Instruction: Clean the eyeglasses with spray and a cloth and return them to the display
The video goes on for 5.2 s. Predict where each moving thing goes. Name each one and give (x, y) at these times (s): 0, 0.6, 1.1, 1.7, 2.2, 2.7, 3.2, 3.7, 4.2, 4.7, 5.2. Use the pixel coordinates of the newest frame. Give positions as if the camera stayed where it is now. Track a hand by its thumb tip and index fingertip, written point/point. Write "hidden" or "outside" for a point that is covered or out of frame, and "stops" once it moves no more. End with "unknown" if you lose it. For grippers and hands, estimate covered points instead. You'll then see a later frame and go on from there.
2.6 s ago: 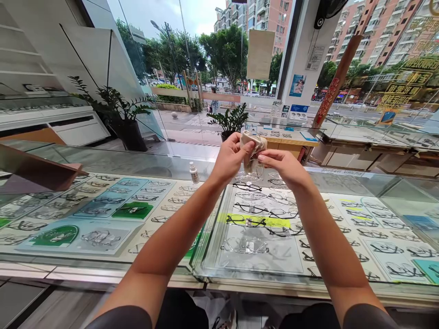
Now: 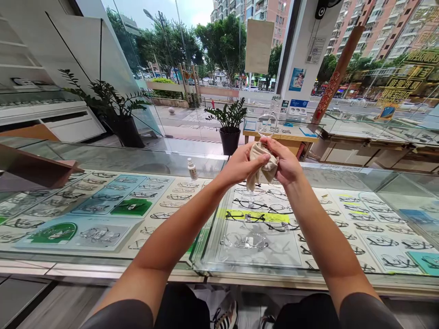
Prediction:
clear-framed eyeglasses: (265, 137) (268, 136) (276, 131) (283, 162) (270, 169) (256, 184) (255, 176) (254, 172) (255, 170) stops
beige cleaning cloth: (261, 164) (263, 164) (265, 160) (203, 191) (200, 193) (197, 196) stops
left hand: (273, 156)/(270, 153) (274, 156)/(271, 153) (257, 139)/(261, 150) (217, 165)/(218, 173) (232, 168)/(228, 154) (259, 193)/(253, 168) (250, 182)/(235, 164) (249, 183)/(234, 163) (248, 177)/(235, 159) (248, 177)/(232, 161) (248, 178)/(234, 164)
right hand: (265, 138)/(255, 139) (268, 138)/(261, 140) (279, 133)/(273, 134) (288, 165)/(282, 167) (272, 173)/(271, 177) (262, 189)/(264, 194) (262, 190)/(277, 166) (263, 184)/(279, 171) (265, 178)/(276, 168) (266, 177)/(278, 164) (267, 177)/(278, 163)

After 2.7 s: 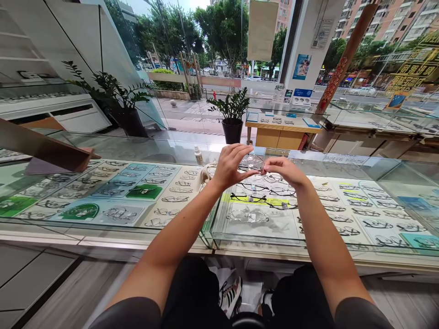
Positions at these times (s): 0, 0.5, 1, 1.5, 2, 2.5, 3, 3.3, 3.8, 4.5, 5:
clear-framed eyeglasses: (257, 164) (256, 157) (255, 153) (256, 151) (257, 150) stops
left hand: (260, 174)/(254, 151) (251, 161)/(237, 146) (251, 162)/(237, 145) (250, 157)/(237, 142) (249, 157)/(235, 143) (250, 158)/(237, 146) stops
right hand: (262, 167)/(264, 173) (262, 169)/(276, 147) (263, 164)/(278, 152) (265, 159)/(276, 150) (266, 158)/(277, 147) (267, 158)/(277, 146) (267, 159)/(276, 146) (267, 158)/(275, 146) (269, 157)/(279, 144) stops

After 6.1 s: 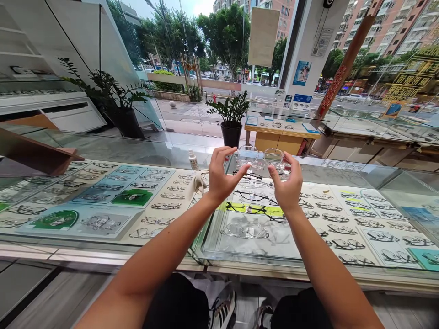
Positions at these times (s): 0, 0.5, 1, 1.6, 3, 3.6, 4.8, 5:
clear-framed eyeglasses: (260, 157) (256, 161) (258, 163) (257, 163) (258, 163) (258, 168) (268, 169) (285, 173)
left hand: (249, 166)/(237, 150) (250, 167)/(231, 152) (250, 169)/(235, 151) (250, 170)/(232, 153) (251, 170)/(234, 152) (254, 174)/(244, 153) (272, 186)/(270, 187) (294, 218)/(288, 215)
right hand: (269, 167)/(282, 153) (277, 164)/(280, 154) (284, 160)/(282, 160) (284, 160)/(281, 161) (286, 164)/(284, 163) (273, 168)/(271, 163) (279, 181)/(275, 182) (294, 216)/(290, 213)

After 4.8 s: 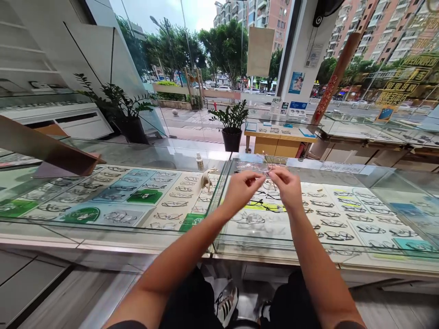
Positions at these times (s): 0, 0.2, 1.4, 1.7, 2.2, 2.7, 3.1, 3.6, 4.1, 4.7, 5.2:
clear-framed eyeglasses: (264, 168) (278, 171) (278, 171) (278, 171) (278, 171) (278, 171) (278, 171) (278, 171) (278, 171) (278, 171) hidden
left hand: (264, 177)/(263, 179) (281, 200)/(277, 201) (285, 211)/(285, 211) (284, 207)/(284, 207) (257, 218)/(256, 210) (248, 208)/(247, 209) (245, 204)/(244, 202) (281, 199)/(281, 198) (283, 195)/(283, 197) (256, 170)/(251, 172) (248, 165)/(245, 169)
right hand: (269, 173)/(267, 175) (281, 199)/(278, 197) (326, 207)/(331, 224) (327, 207)/(332, 224) (325, 208)/(329, 223) (327, 209)/(332, 224) (327, 209)/(332, 223) (323, 209)/(325, 222) (298, 213)/(295, 211) (288, 208)/(286, 206) (247, 170)/(251, 175)

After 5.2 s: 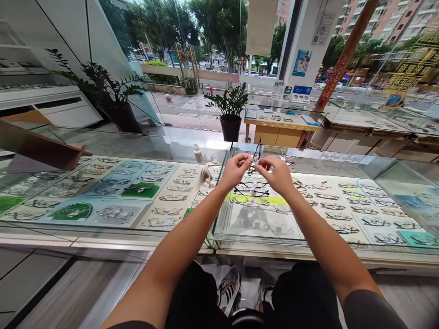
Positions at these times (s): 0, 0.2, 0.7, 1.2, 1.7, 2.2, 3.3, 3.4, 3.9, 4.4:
small white spray bottle: (198, 154) (198, 154) (198, 154) (198, 154) (198, 154) (198, 154) hidden hidden (200, 154) (234, 157)
black-framed eyeglasses: (255, 159) (257, 160) (260, 156) (254, 155) (254, 160) (250, 162) (269, 160) (271, 160) (274, 160) (271, 163)
left hand: (256, 159)/(251, 163) (257, 161)/(253, 163) (258, 156)/(255, 158) (253, 160)/(250, 162) (255, 162)/(253, 164) (244, 151)/(241, 154) (215, 143)/(198, 131) (207, 146)/(182, 135) (206, 155)/(203, 155) (226, 139)/(237, 158)
right hand: (254, 164)/(258, 169) (258, 165)/(261, 170) (264, 161)/(265, 166) (280, 153)/(279, 151) (260, 168)/(254, 160) (265, 164)/(263, 166) (262, 166)/(258, 159) (265, 164)/(261, 159) (269, 163)/(264, 161) (269, 162)/(264, 168)

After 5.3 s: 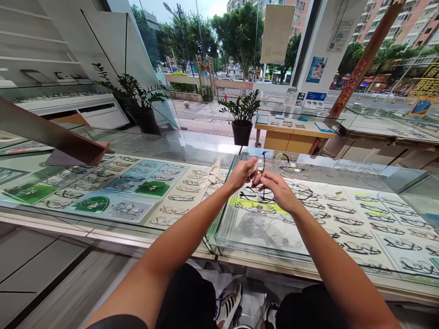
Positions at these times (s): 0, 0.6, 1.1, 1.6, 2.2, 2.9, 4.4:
beige cleaning cloth: (215, 173) (215, 173) (215, 173) (215, 173) (216, 177) (227, 167) (263, 158)
small white spray bottle: (252, 172) (259, 176) (224, 163) (203, 156) stops
black-framed eyeglasses: (263, 176) (277, 165) (288, 165) (289, 166) (289, 165) (286, 166) (266, 173)
left hand: (256, 158)/(253, 177) (264, 165)/(258, 180) unknown
right hand: (260, 178)/(256, 186) (273, 166)/(266, 170) (289, 157)/(284, 160) (289, 158)/(284, 161) (288, 158)/(283, 161) (284, 160)/(277, 163) (266, 178)/(256, 185)

